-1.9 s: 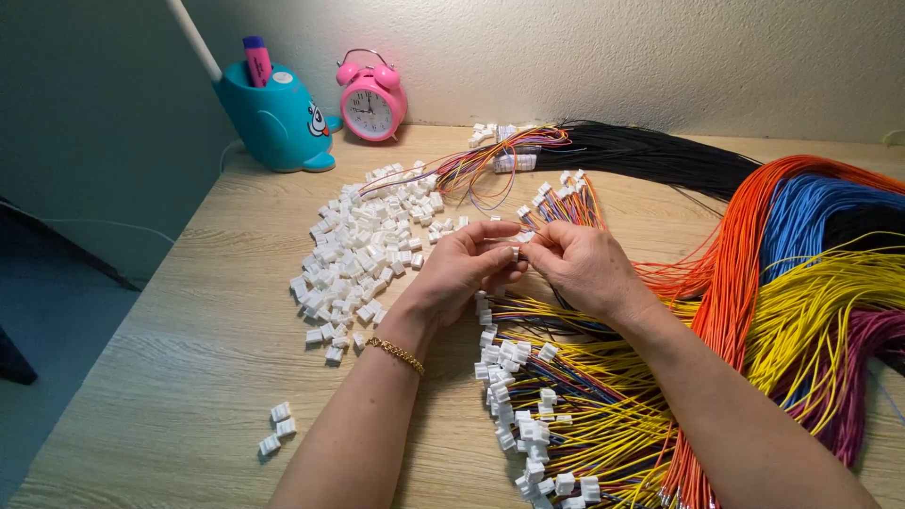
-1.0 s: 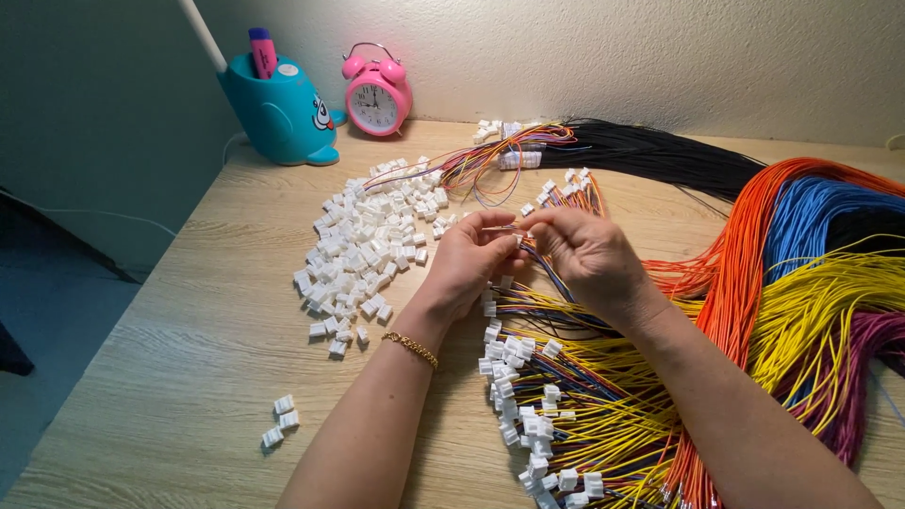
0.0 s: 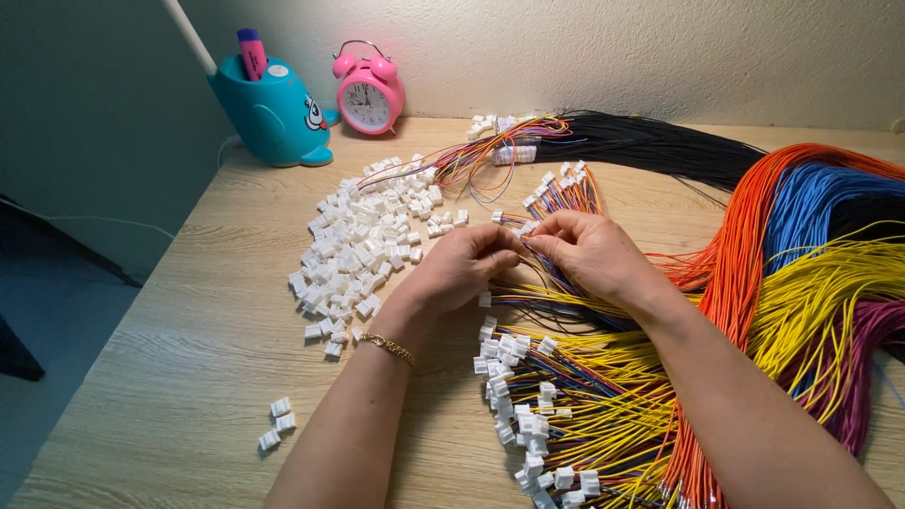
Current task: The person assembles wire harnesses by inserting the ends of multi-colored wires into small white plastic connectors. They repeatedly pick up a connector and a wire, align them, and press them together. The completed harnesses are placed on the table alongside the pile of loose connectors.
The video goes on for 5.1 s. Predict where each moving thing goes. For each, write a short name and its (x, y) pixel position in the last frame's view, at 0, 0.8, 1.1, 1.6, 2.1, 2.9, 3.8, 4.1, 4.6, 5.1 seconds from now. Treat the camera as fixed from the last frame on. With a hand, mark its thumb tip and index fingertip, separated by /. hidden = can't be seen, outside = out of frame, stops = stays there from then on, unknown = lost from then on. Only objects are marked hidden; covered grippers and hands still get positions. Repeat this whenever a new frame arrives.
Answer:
small bunch of orange wires: hidden hidden hidden hidden hidden hidden hidden (717, 344) (719, 389) (714, 264)
left hand: (518, 262)/(524, 257) (515, 248)/(523, 237) (516, 248)/(524, 237) (519, 247)/(527, 236) (519, 248)/(527, 238) (527, 241)/(516, 249) (535, 258)/(538, 250) (527, 253)/(532, 246) stops
right hand: (533, 242)/(530, 242) (535, 249)/(539, 255) (537, 250)/(541, 255) (535, 250)/(541, 255) (531, 248)/(535, 254) (608, 325)/(601, 325) (682, 395)/(697, 393) (732, 345)/(714, 345) (730, 407)/(714, 407) (732, 299)/(705, 302)

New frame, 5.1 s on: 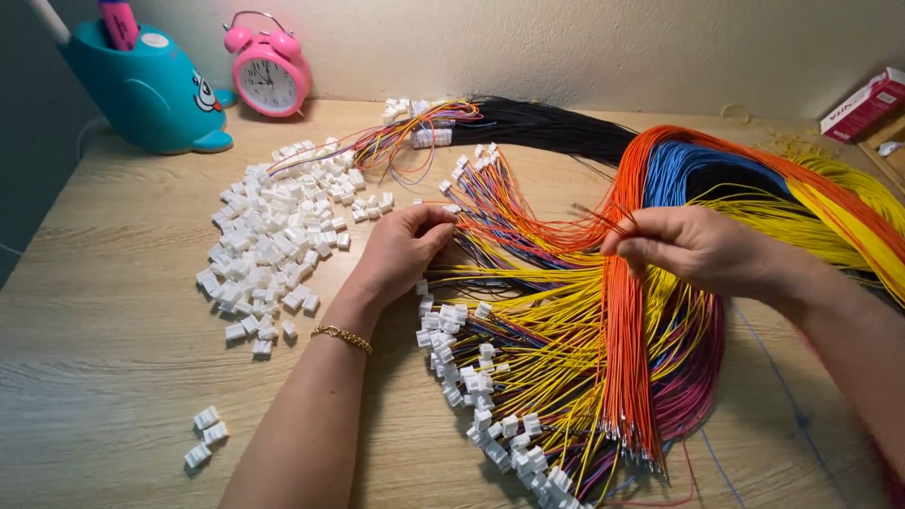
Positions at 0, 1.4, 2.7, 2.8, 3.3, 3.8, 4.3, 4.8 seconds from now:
small bunch of orange wires: (611, 223) (459, 210) (474, 206) (473, 205) (484, 200) (479, 199) stops
left hand: (453, 227)/(459, 227) (444, 217)/(454, 201) (436, 290)/(443, 258) (433, 285)/(440, 256) (447, 265)/(442, 262) (426, 239)/(413, 230) (426, 252)/(425, 247) (431, 255)/(428, 250)
right hand: (626, 251)/(606, 256) (466, 219)/(464, 225) (467, 207)/(463, 224) (468, 207)/(464, 225) (480, 208)/(473, 222) (473, 209)/(468, 224) stops

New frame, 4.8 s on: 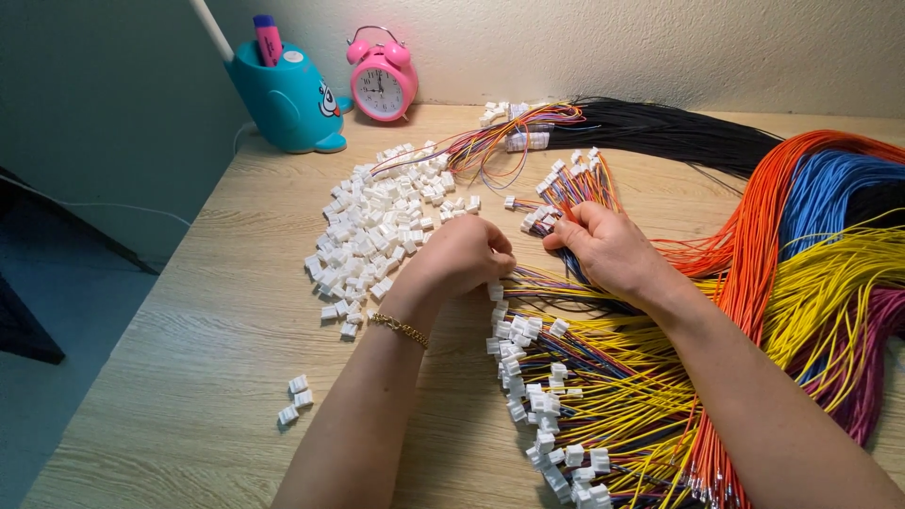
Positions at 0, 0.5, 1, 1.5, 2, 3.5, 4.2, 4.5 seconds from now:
white connector with colored wires: hidden hidden (524, 241) (527, 240) (530, 239) (524, 230) (543, 232) (540, 229)
small bunch of orange wires: (567, 213) (555, 216) (554, 223) (556, 225) (562, 228) (551, 223) stops
left hand: (514, 265)/(512, 258) (512, 270)/(511, 258) (531, 249)/(535, 230) (529, 246)/(537, 230) (532, 244)/(540, 229) (511, 233)/(531, 215) (541, 239)/(543, 224) (534, 236)/(539, 229)
right hand: (558, 224)/(551, 234) (550, 231)/(546, 238) (544, 243)/(543, 242) (548, 240)/(554, 246) (551, 242)/(556, 246) (544, 234)/(540, 237) (554, 233)/(540, 236) (543, 242)/(542, 237)

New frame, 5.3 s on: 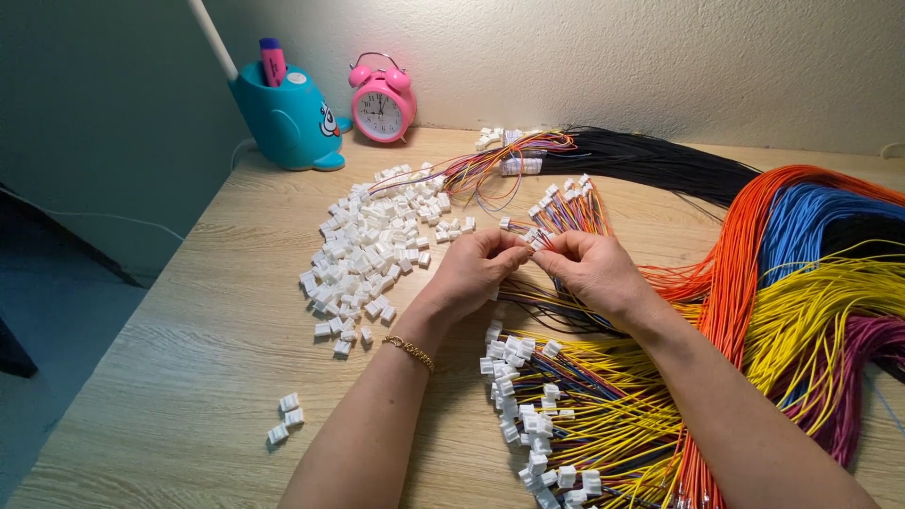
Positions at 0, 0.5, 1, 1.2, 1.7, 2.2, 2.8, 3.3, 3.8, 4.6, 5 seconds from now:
white connector with colored wires: hidden hidden (492, 276) (492, 276) hidden hidden (514, 249) (514, 251) (515, 250) (522, 253) (523, 254)
left hand: (527, 255)/(529, 253) (487, 275)/(522, 235) (484, 272)/(501, 272) (480, 270)/(506, 269) (493, 274)/(502, 269) (506, 258)/(515, 256) (519, 258)/(525, 235) (519, 261)/(519, 237) (521, 261)/(522, 237) (531, 264)/(533, 238) (530, 266)/(533, 239)

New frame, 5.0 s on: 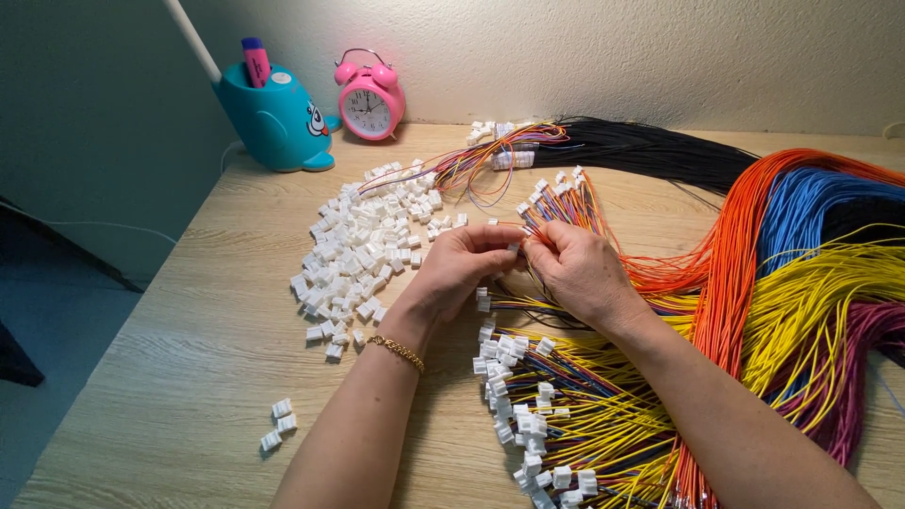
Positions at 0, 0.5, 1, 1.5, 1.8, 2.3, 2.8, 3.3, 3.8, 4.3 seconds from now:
left hand: (521, 259)/(523, 232) (524, 243)/(526, 219) (489, 275)/(511, 256) (502, 277)/(519, 259) (515, 263)/(522, 238) (516, 251)/(515, 247) (506, 248)/(515, 233) stops
right hand: (529, 246)/(530, 250) (520, 231)/(512, 232) (525, 250)/(520, 262) (527, 257)/(523, 259) (530, 259)/(526, 261) (528, 260)/(525, 261) (529, 254)/(527, 256) stops

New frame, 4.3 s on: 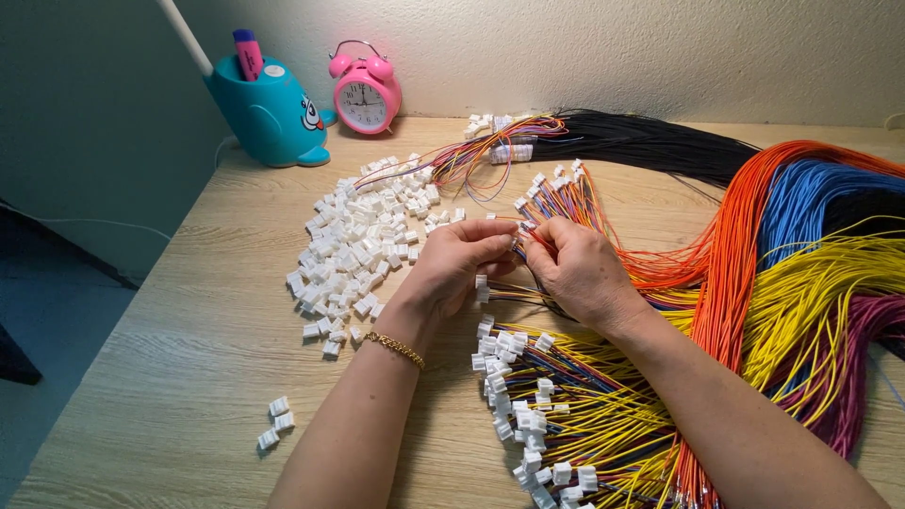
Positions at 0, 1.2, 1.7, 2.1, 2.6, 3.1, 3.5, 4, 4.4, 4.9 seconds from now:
white connector with colored wires: (482, 294) (482, 294) (482, 294) (482, 294) (488, 258) hidden hidden hidden (517, 243) (511, 238)
left hand: (511, 240)/(513, 226) (512, 244)/(516, 231) (515, 234)/(517, 222) (500, 229)/(503, 219) (506, 273)/(510, 249) (496, 257)/(493, 262) (496, 270)/(501, 258) (523, 245)/(520, 234) (524, 237)/(521, 237) (509, 235)/(515, 224)
right hand: (529, 244)/(530, 249) (527, 247)/(527, 250) (525, 225)/(515, 229) (524, 246)/(514, 250) (536, 234)/(526, 233) (532, 241)/(527, 236) (527, 237)/(525, 246) (524, 239)/(527, 257) (535, 228)/(529, 243) (526, 243)/(527, 243)

